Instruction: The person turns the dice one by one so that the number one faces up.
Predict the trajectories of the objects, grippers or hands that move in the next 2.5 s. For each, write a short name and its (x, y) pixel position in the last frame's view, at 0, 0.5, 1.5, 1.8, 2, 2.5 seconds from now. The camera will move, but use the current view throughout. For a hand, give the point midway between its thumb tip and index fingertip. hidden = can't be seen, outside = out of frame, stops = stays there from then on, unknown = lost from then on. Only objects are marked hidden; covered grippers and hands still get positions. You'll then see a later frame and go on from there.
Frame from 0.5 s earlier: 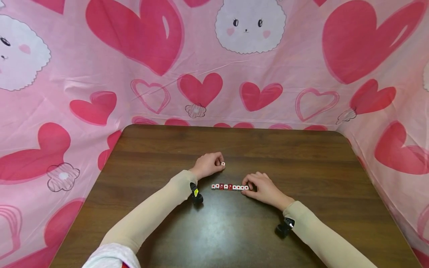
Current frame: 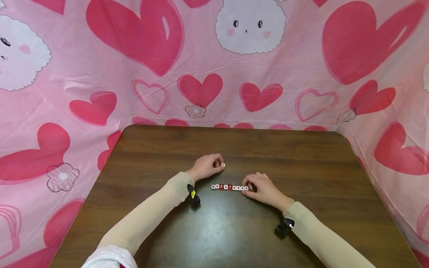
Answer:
small white die: (223, 165) (220, 168) (210, 181) (208, 185) stops
left hand: (223, 167) (221, 172) (210, 184) (208, 189) (209, 189) (212, 191)

